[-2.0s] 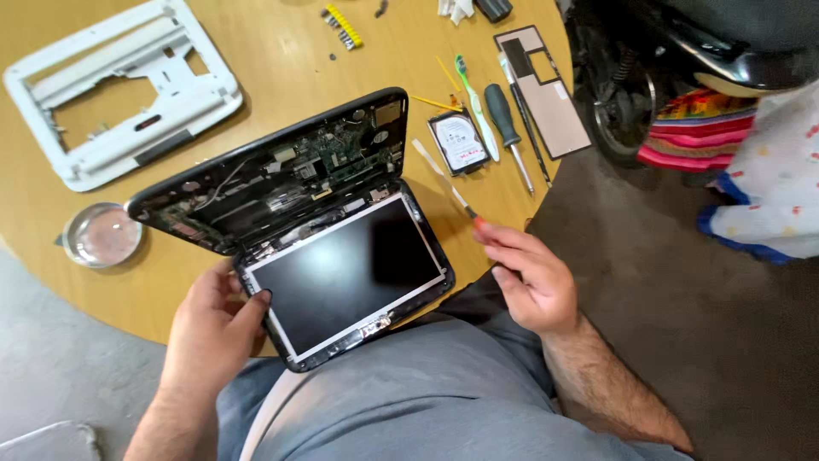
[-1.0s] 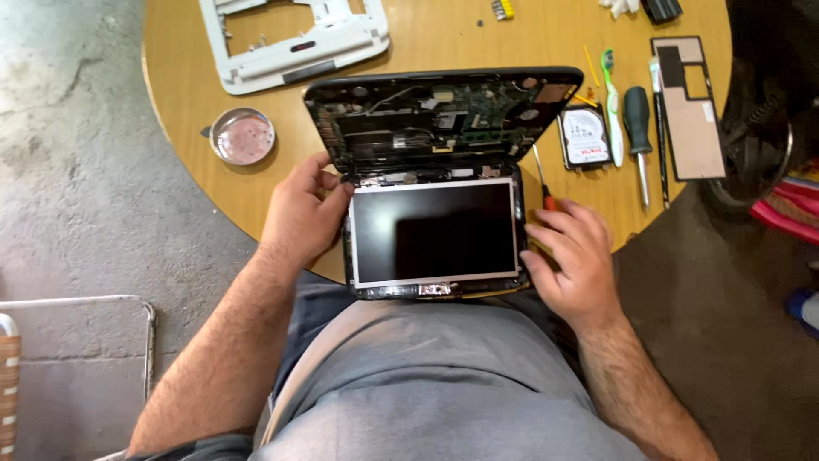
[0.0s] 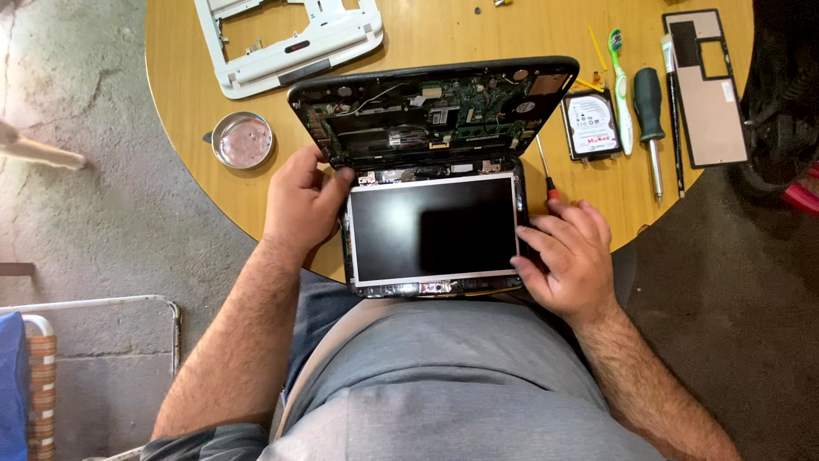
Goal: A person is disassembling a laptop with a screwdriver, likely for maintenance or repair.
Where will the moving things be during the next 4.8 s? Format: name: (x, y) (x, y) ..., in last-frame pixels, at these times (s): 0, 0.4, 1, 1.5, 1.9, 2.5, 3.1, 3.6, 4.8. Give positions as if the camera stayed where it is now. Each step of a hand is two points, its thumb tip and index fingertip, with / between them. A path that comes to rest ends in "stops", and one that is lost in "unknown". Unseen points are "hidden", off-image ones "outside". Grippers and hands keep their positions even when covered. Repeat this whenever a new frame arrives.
left hand: (347, 171)/(334, 158) (334, 152)/(339, 152) (332, 146)/(339, 145) (337, 155)/(339, 150) (352, 178)/(327, 169) (355, 183)/(360, 184) (344, 186)/(356, 188) (357, 188)/(368, 186) (408, 178)/(404, 175)
right hand: (510, 257)/(517, 231) (498, 303)/(516, 245) (510, 293)/(528, 245) (501, 281)/(517, 258) (487, 247)/(497, 222) (428, 241)/(429, 177) (411, 245)/(409, 179) (425, 223)/(434, 176) (438, 225)/(442, 180)

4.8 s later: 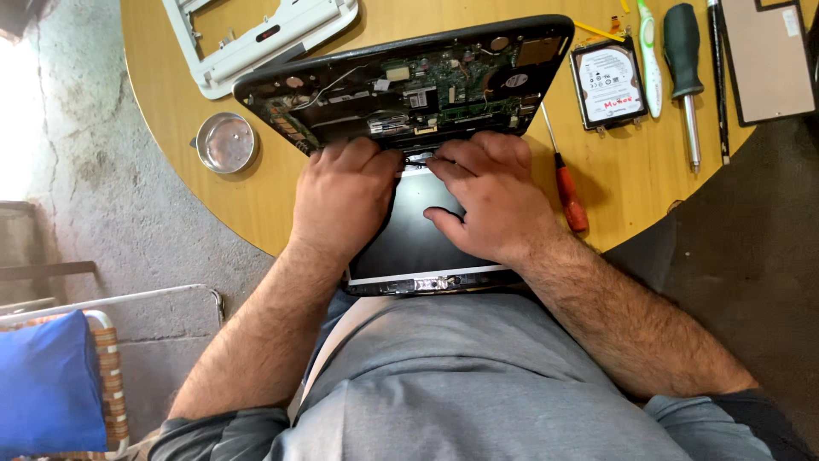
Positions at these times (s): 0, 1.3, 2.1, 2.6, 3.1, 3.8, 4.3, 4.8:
left hand: (393, 167)/(389, 164) (385, 167)/(380, 172) (342, 193)/(349, 180) (338, 206)/(336, 182) (338, 213)/(329, 191) (341, 217)/(334, 183) (346, 217)/(346, 186) (348, 218)/(352, 187)
right hand: (430, 215)/(431, 166) (430, 207)/(428, 158) (427, 210)/(423, 160) (427, 210)/(416, 162) (391, 227)/(374, 164) (378, 230)/(372, 165) (371, 229)/(368, 163) (359, 234)/(355, 163)

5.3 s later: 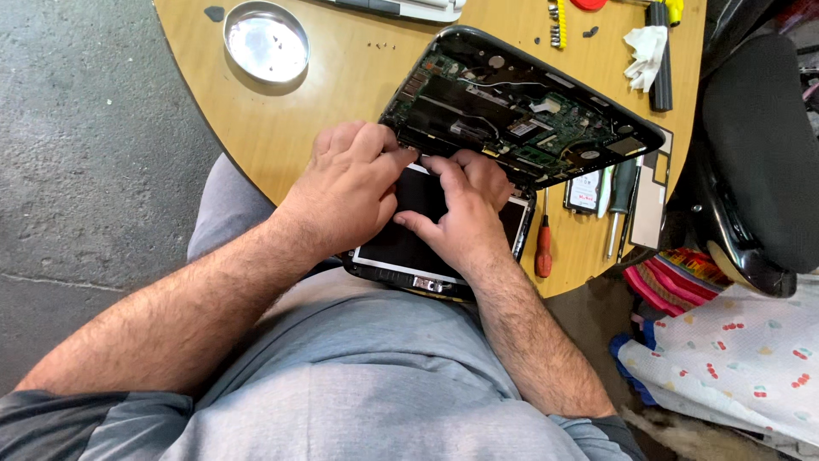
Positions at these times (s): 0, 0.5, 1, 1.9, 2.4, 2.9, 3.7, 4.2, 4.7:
black laptop with exposed circuit board: (473, 159) (473, 159) (473, 159) (473, 159) (473, 159) (473, 159) (450, 168) (462, 170) (463, 160)
left hand: (388, 193)/(408, 156) (387, 184)/(385, 167) (385, 186)/(378, 159) (382, 187)/(384, 161) (389, 176)/(386, 150) (385, 177)/(383, 149) (358, 96)/(360, 103) (373, 84)/(383, 92) (375, 67)/(380, 78)
right hand: (395, 213)/(424, 146) (397, 213)/(418, 156) (399, 216)/(412, 160) (509, 264)/(520, 235) (535, 259)/(540, 243) (541, 251)/(544, 239) (508, 311)/(534, 276) (492, 292)/(508, 278) (496, 287)/(507, 273)

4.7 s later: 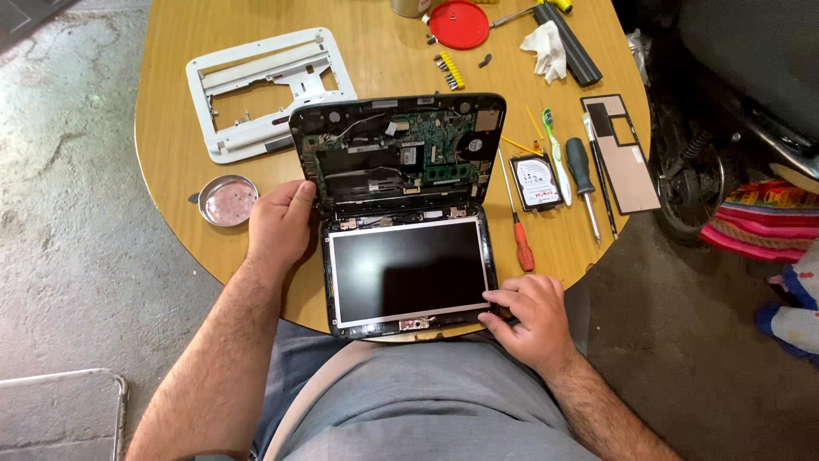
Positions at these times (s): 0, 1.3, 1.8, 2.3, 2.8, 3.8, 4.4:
left hand: (307, 185)/(317, 188) (225, 242)/(223, 237) (310, 266)/(307, 246) (319, 266)/(321, 245) (316, 264)/(316, 248) (337, 142)/(311, 103) (325, 140)/(317, 112)
right hand: (479, 313)/(486, 297) (481, 320)/(487, 300) (479, 317)/(485, 298) (481, 317)/(494, 313) stops

